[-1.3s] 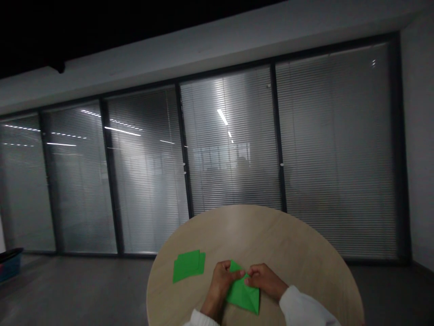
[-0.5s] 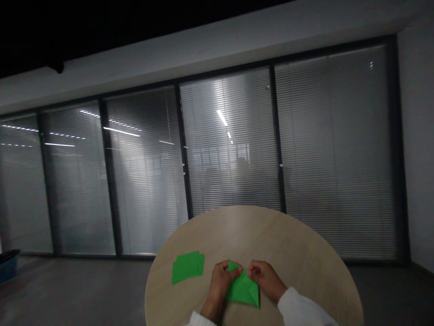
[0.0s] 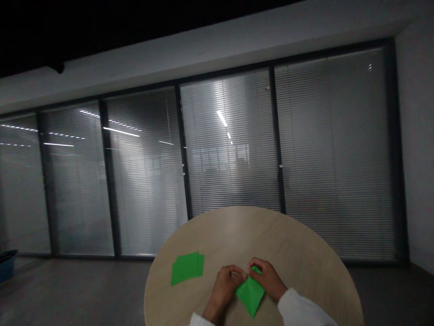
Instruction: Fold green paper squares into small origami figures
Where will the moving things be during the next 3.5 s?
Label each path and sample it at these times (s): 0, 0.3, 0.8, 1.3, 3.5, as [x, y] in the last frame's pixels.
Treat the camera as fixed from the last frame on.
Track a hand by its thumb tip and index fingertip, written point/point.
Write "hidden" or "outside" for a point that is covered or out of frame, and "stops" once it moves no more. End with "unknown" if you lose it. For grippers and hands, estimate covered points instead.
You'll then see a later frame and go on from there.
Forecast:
folded green origami paper: [250, 292] [250, 293] [250, 282] [251, 282] [244, 273]
left hand: [249, 275]/[244, 280] [248, 275]/[244, 284] [245, 269]/[242, 282] [243, 268]/[245, 281] unknown
right hand: [248, 271]/[249, 273] [247, 272]/[250, 275] [250, 262]/[252, 268] [252, 259]/[252, 265] [248, 272]/[249, 253]

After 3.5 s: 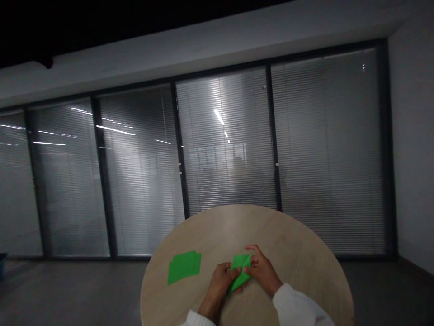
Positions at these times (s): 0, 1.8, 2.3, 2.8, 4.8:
folded green origami paper: [240, 270] [250, 255] [250, 256] [247, 260] [240, 258]
right hand: [244, 269]/[245, 250] [253, 250]/[256, 241] [253, 251]/[256, 244] [249, 255]/[252, 246] [246, 260]/[244, 251]

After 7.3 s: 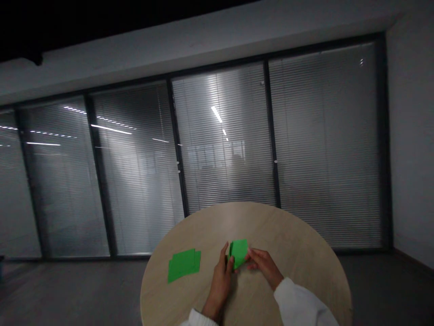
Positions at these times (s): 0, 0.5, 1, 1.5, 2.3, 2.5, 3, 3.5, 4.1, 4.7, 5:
folded green origami paper: [238, 254] [237, 258] [236, 258] [243, 272] [236, 268] [235, 267] [238, 271] [238, 273] [238, 271] [239, 274] [238, 275]
left hand: [233, 256]/[229, 244] [231, 252]/[234, 256] [232, 255]/[234, 252] [240, 260]/[242, 261] [231, 255]/[235, 261] [228, 254]/[229, 255] [236, 258]/[235, 264] [238, 259]/[237, 262] [239, 261]/[237, 257] [241, 262]/[239, 257] [239, 258]/[239, 266]
right hand: [248, 249]/[245, 260] [244, 269]/[244, 258] [245, 267]/[241, 247] [245, 256]/[245, 253] [247, 263]/[236, 258] [247, 265]/[234, 258] [243, 260]/[240, 256] [239, 270]/[244, 274] [240, 274]/[244, 273] [239, 273]/[245, 276] [240, 275]/[245, 278]

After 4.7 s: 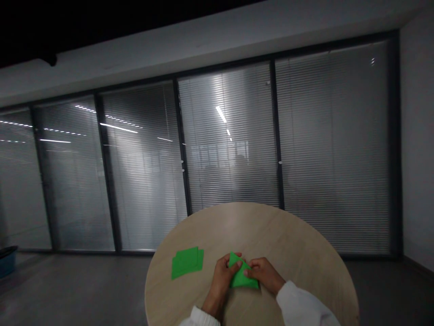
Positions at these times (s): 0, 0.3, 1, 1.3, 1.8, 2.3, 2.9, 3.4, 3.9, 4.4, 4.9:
folded green origami paper: [242, 273] [241, 275] [239, 277] [239, 278] [240, 280] [243, 284] [245, 283] [244, 278] [247, 273] [248, 279] [235, 259]
left hand: [244, 262]/[242, 257] [242, 258]/[242, 266] [239, 255]/[240, 263] [233, 251]/[239, 262] [244, 261]/[236, 270] [245, 264]/[242, 269] [244, 268]/[240, 263] [239, 262]/[236, 259] [240, 259]/[240, 258] [247, 269]/[246, 272] unknown
right hand: [242, 272]/[248, 276] [243, 275]/[247, 278] [243, 277]/[248, 280] [244, 278]/[249, 280] [244, 279]/[248, 281] [243, 276]/[248, 280] [245, 269]/[247, 275] [247, 262]/[249, 268] [253, 254]/[255, 261] [250, 255]/[249, 261] [245, 273]/[240, 270]

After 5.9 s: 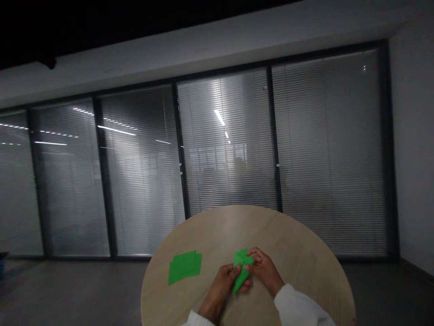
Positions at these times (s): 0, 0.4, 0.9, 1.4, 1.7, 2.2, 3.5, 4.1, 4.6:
folded green origami paper: [242, 269] [242, 270] [243, 272] [249, 263] [250, 261] [251, 261] [246, 263] [241, 258] [240, 257]
left hand: [243, 266]/[250, 272] [244, 266]/[249, 277] [248, 274]/[251, 286] [251, 284]/[250, 286] [250, 282]/[250, 286] [249, 281]/[252, 285] [251, 278]/[253, 289] [248, 270]/[248, 280] [247, 269]/[247, 277]
right hand: [244, 267]/[247, 257] [244, 269]/[248, 254] [244, 272]/[244, 267] [249, 259]/[249, 262] [250, 257]/[251, 262] [251, 256]/[251, 261] [246, 260]/[245, 262] [244, 266]/[242, 258] [245, 264]/[244, 262]

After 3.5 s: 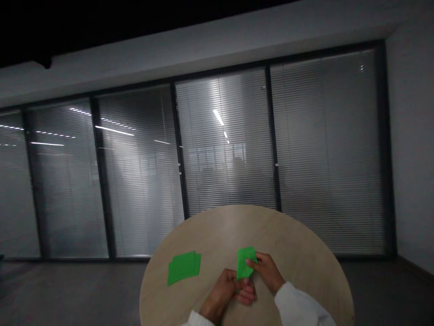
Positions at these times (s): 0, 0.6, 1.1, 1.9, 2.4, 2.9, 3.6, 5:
folded green origami paper: [245, 263] [241, 258] [239, 257] [237, 258] [240, 256] [247, 249] [238, 262] [240, 261]
left hand: [250, 278]/[252, 288] [247, 270]/[247, 280] [246, 269]/[246, 276] [246, 270]/[244, 273] [246, 270]/[245, 273] [243, 269]/[241, 276] [244, 274]/[228, 246] [237, 261]/[242, 267]

